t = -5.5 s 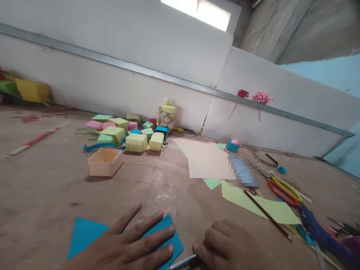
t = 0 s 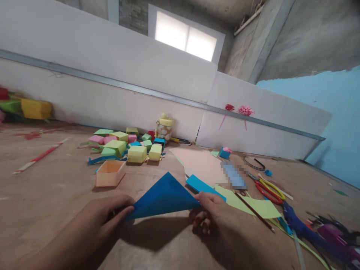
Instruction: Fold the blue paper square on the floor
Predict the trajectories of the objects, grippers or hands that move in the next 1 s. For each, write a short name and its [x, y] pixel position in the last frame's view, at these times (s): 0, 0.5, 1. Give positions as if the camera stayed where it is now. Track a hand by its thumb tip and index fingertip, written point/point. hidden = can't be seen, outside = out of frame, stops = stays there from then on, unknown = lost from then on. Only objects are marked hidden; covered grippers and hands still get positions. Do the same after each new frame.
blue paper square: [164, 198] [158, 237] [155, 232]
right hand: [195, 197]/[194, 207] [195, 215]/[186, 203] [187, 229]/[185, 198]

